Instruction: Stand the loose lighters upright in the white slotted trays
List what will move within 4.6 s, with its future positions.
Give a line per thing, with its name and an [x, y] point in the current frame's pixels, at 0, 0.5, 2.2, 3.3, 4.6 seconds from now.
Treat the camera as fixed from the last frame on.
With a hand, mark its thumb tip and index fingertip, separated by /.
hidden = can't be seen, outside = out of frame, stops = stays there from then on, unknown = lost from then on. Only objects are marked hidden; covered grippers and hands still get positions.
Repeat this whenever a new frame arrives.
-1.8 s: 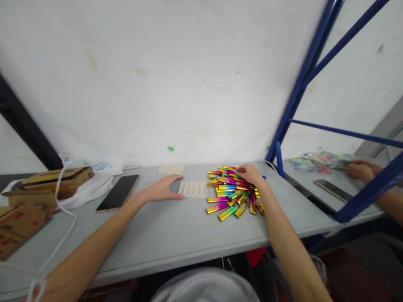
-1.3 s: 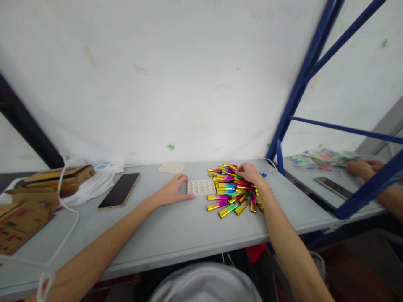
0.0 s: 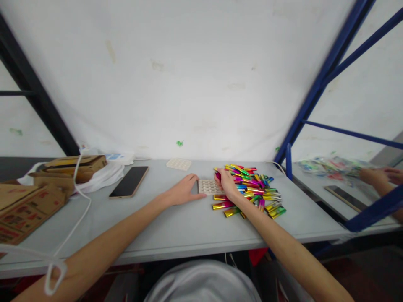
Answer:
magenta and gold lighter: [218, 176] [214, 173] [200, 173] stops
red and gold lighter: hidden hidden [222, 170] [215, 172] [200, 177]
left hand: [206, 196]/[202, 185] [204, 197]/[202, 185] [199, 191]/[196, 181] [203, 193]/[199, 182] [203, 193]/[199, 182]
right hand: [208, 171]/[209, 168] [208, 168]/[207, 166] [222, 171]/[224, 173] [212, 161]/[214, 175] [201, 174]/[201, 175]

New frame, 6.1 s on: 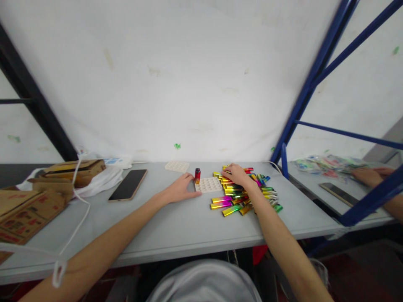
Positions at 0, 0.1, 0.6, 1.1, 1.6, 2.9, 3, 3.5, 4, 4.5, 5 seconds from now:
magenta and gold lighter: [227, 169] [227, 169] [227, 169] [228, 169] [226, 166] [214, 169] [214, 169] [213, 173] [205, 179] [200, 181] [198, 180]
right hand: [221, 173]/[222, 175] [221, 174]/[222, 175] [227, 178]/[226, 174] [226, 178]/[225, 178] [223, 165]/[221, 165] [208, 165]/[211, 175] [207, 166]/[213, 177] [207, 171]/[213, 179] [202, 172]/[208, 180] [200, 179]/[203, 182] [201, 180]/[205, 183]

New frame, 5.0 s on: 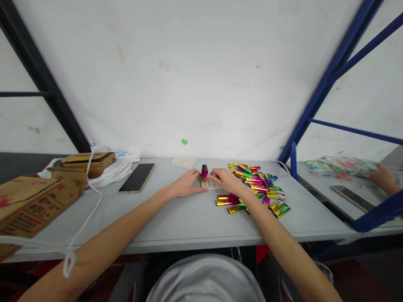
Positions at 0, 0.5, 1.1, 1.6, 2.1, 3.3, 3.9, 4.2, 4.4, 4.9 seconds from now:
green and gold lighter: [236, 208] [236, 208] [237, 208] [241, 195] [219, 168] [217, 176] [207, 182] [206, 178] stops
right hand: [207, 177]/[210, 179] [228, 198]/[228, 193] [230, 203]/[230, 198] [234, 193]/[232, 193] [217, 159]/[219, 165] [211, 169]/[210, 181] [204, 174]/[206, 179] [207, 172]/[207, 175] [206, 174]/[206, 177] [206, 176]/[208, 178]

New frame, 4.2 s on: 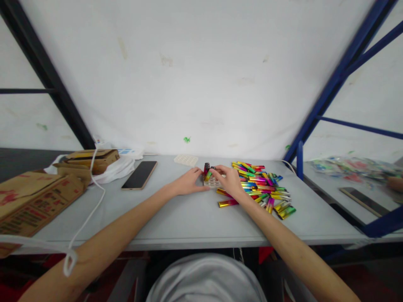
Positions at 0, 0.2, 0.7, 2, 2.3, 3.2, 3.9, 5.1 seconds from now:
blue and gold lighter: hidden hidden hidden hidden hidden [229, 171] [232, 167] [215, 176]
right hand: [210, 171]/[210, 173] [208, 173]/[209, 175] [209, 175]/[211, 176] [231, 170]/[230, 171] [232, 174]/[232, 173] [234, 173]/[233, 171] [230, 156]/[227, 159] [211, 172]/[217, 178]

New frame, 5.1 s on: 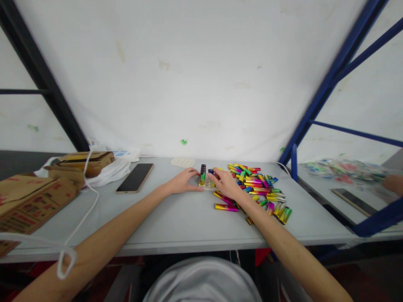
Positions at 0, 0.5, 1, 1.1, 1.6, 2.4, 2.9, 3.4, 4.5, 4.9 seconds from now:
blue and gold lighter: [212, 179] [206, 180] [202, 181] stops
magenta and gold lighter: [223, 197] [223, 197] [223, 197] [223, 197] [220, 196] [222, 174] [226, 169] [223, 173] [209, 174] [209, 174]
right hand: [207, 174]/[213, 181] [204, 181]/[210, 185] [210, 184]/[214, 187] [214, 189]/[219, 190] [220, 202]/[226, 198] [219, 167]/[222, 174] [218, 165]/[224, 176] [215, 170]/[221, 178] [209, 177]/[211, 178] [207, 178]/[209, 179]

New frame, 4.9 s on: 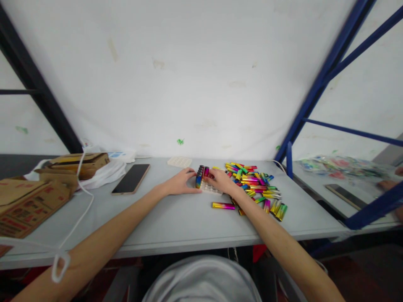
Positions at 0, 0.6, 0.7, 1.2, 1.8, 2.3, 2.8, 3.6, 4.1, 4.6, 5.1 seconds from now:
green and gold lighter: hidden [236, 170] [236, 168] [231, 164] [221, 172] [217, 170] [210, 175] [206, 176] stops
blue and gold lighter: hidden hidden hidden hidden hidden hidden hidden hidden [236, 169] [235, 163] [227, 166]
right hand: [205, 178]/[206, 178] [236, 172]/[238, 169] [238, 172]/[236, 167] [228, 164]/[227, 164] [214, 170]/[221, 178] [210, 169]/[213, 175] [209, 172]/[215, 179] [206, 175]/[211, 181] [236, 172]/[237, 172] [235, 165]/[236, 164] [227, 158]/[226, 163]

